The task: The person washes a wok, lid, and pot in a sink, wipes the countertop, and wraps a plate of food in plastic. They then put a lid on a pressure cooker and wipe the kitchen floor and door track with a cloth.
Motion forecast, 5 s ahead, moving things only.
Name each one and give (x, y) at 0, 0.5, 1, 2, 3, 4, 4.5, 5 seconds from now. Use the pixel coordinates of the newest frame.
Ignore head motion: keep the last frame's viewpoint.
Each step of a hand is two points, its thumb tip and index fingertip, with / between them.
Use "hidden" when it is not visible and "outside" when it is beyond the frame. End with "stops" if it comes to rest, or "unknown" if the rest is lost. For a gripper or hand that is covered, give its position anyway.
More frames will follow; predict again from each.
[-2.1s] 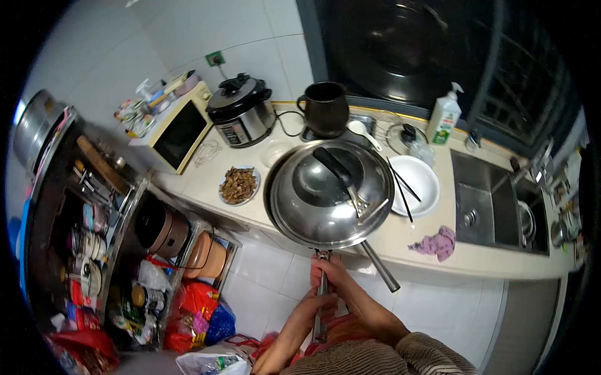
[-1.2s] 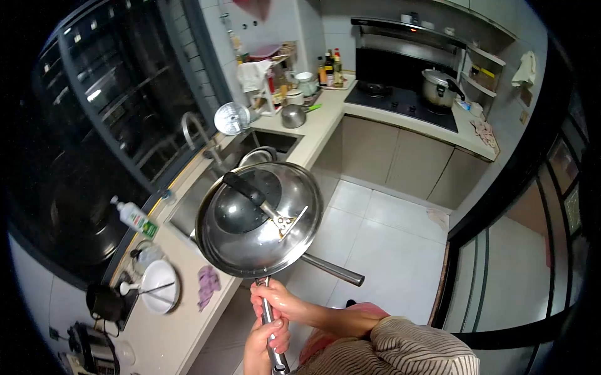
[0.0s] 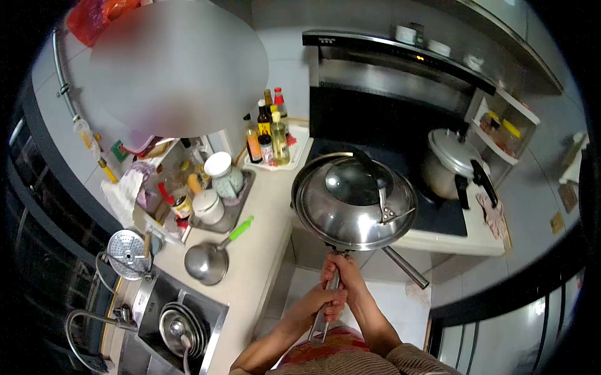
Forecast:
steel woks stacked with lid and spatula: (355, 202) (356, 142) (345, 141) (336, 149) (336, 149) (336, 149) (336, 149) hidden
steel ladle with green handle: (208, 262) (208, 262) (208, 262) (191, 279) (165, 329) (155, 347) (149, 343) (173, 330)
stack of steel bowls: (183, 330) (183, 330) (183, 330) (183, 330) (176, 331) (139, 343) (143, 346) (173, 340)
pink long-handled spoon: (186, 353) (186, 353) (186, 353) (180, 355) hidden hidden (191, 332) (205, 336)
left hand: (345, 294)/(339, 298) (362, 191)/(357, 197) (355, 187)/(354, 196) (180, 352)/(174, 350) (173, 326)/(170, 344) (162, 327)/(166, 320) (161, 323)/(162, 316) (185, 334)/(182, 337)
right hand: (329, 256)/(333, 266) (346, 174)/(350, 181) (340, 171)/(340, 175) (234, 278)/(231, 271) (187, 314)/(192, 301) (143, 329)/(131, 332) (148, 323)/(133, 318) (194, 317)/(192, 305)

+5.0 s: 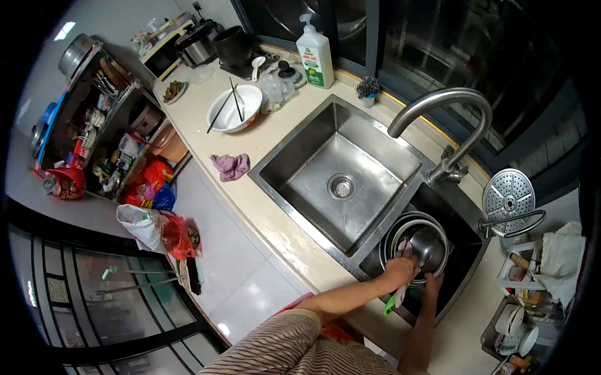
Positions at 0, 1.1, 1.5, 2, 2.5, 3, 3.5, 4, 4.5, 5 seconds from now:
steel ladle with green handle: (424, 250) (396, 244) stops
pink long-handled spoon: (403, 281) (383, 264) stops
pink patterned cloth: (230, 166) (285, 207) (247, 168) (240, 157) stops
pair of black chopsticks: (228, 103) (228, 103) (228, 103) (250, 109) (194, 84) (128, 128) (70, 134) (80, 143) (82, 141) hidden
left hand: (418, 270)/(412, 256) (258, 180)/(263, 179) (222, 132)/(222, 123) (254, 104)/(254, 105) (194, 81)/(199, 81) (124, 124)/(127, 125) (71, 135)/(73, 135) (83, 145)/(82, 144) (108, 145)/(108, 145) (153, 121)/(157, 119)
right hand: (427, 272)/(437, 266) (284, 206)/(289, 198) (255, 153)/(265, 144) (232, 115)/(238, 108) (192, 90)/(194, 95) (142, 126)/(146, 129) (83, 131)/(81, 127) (87, 127)/(86, 127) (111, 134)/(111, 132) (149, 119)/(153, 118)

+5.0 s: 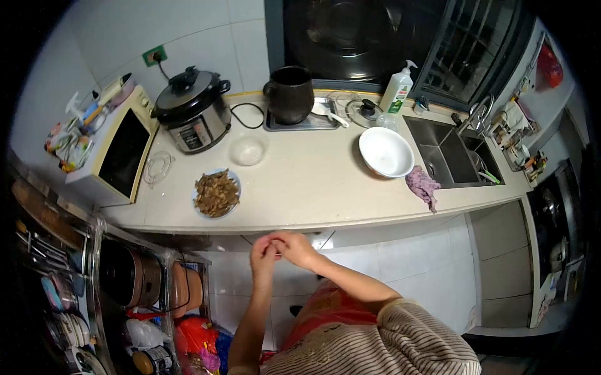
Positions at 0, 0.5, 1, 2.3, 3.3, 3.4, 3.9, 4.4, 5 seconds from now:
white enamel basin: (386, 152) (386, 152) (362, 155) (369, 171) (368, 269) (367, 265) (374, 234) hidden hidden
left hand: (273, 244)/(273, 237) (343, 189)/(337, 187) (364, 174)/(355, 162) (362, 193)/(352, 185) (346, 284)/(340, 279) (342, 279)/(339, 276) (352, 245)/(347, 242) (358, 210)/(353, 210) (358, 203)/(355, 204)
right hand: (274, 243)/(270, 238) (411, 171)/(412, 172) (386, 170)/(384, 165) (381, 231)/(377, 228) (384, 277)/(394, 264) (383, 275)/(390, 265) (387, 249)/(394, 239) (390, 219)/(390, 215) (389, 219)/(387, 217)

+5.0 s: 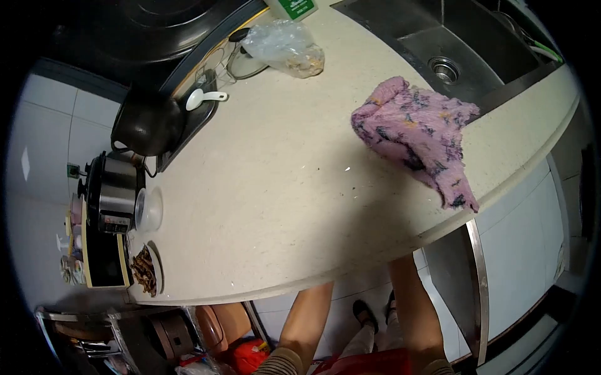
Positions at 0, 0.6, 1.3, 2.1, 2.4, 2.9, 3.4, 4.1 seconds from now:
pink patterned cloth: (418, 134) (418, 134) (418, 134) (373, 148) (267, 159) (221, 107) (236, 95) (217, 92)
white rice paddle: (203, 97) (203, 97) (203, 97) (203, 97) (203, 97) (197, 100) (187, 102) (153, 199)
left hand: (313, 210)/(316, 207) (316, 207)/(318, 207) (406, 304)/(407, 287) (203, 289)/(197, 267) (193, 122)/(185, 112) (209, 95)/(203, 93) (185, 114)/(182, 111) (151, 218)/(150, 219)
right hand: (391, 210)/(391, 204) (403, 203)/(401, 197) (471, 310)/(483, 307) (331, 193)/(319, 182) (236, 139)/(230, 134) (196, 85)/(198, 83) (204, 83)/(209, 80) (202, 116)/(199, 114)

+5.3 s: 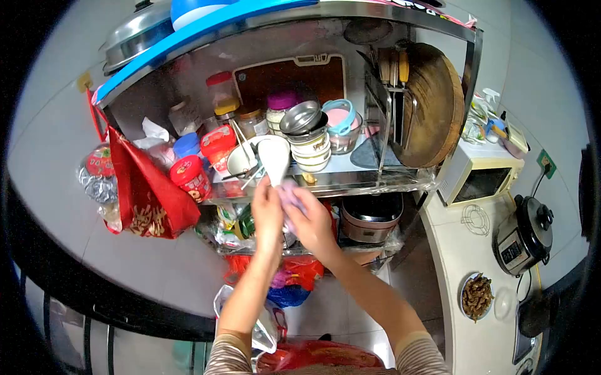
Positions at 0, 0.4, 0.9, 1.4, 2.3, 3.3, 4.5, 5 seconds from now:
pink patterned cloth: (290, 198) (263, 154) (453, 302) outside (518, 336) outside stops
gray cabinet door with steel edge: hidden hidden (475, 363) hidden hidden hidden outside (404, 363)
left hand: (275, 188)/(278, 178) (259, 144)/(260, 138) (424, 224)/(428, 207) outside/(515, 372) (515, 351)/(516, 350) (508, 374)/(514, 368) outside outside
right hand: (284, 205)/(288, 194) (257, 155)/(259, 149) (466, 312)/(473, 302) outside (518, 340)/(523, 334) unknown

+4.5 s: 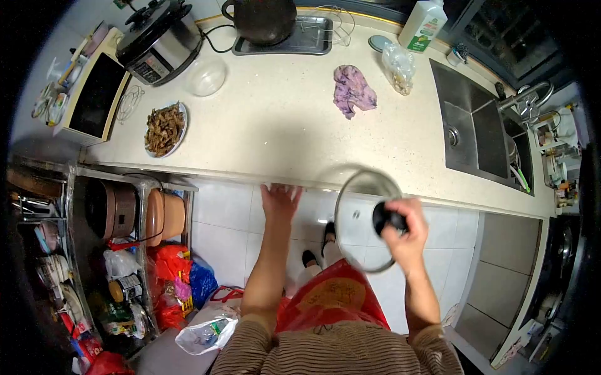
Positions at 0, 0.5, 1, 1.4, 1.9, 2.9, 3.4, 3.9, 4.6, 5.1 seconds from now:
pink patterned cloth: (353, 90) (353, 90) (353, 90) (353, 90) (353, 90) (353, 90) (345, 80) (302, 130) (355, 82) (396, 149)
glass lid with black knob: (370, 220) (329, 253) (272, 217) (282, 184) hidden hidden hidden hidden hidden hidden
gray cabinet door with steel edge: (280, 187) (240, 212) (200, 214) (200, 214) (200, 214) (200, 214) (210, 216) hidden hidden hidden
left hand: (262, 180)/(281, 176) (246, 236)/(249, 234) (264, 238)/(262, 233) (280, 198)/(273, 194) (293, 166)/(301, 165) (273, 214)/(271, 210) (188, 249)/(184, 243) (268, 190)/(265, 184) (359, 93)/(354, 76) (384, 125)/(381, 124)
right hand: (392, 224)/(389, 206) (333, 253)/(327, 240) (268, 221)/(260, 212) (280, 182)/(275, 173) (295, 159)/(295, 151) (279, 205)/(278, 198) (338, 97)/(345, 80) (302, 166)/(299, 150) (352, 105)/(352, 94) (399, 58)/(414, 56)

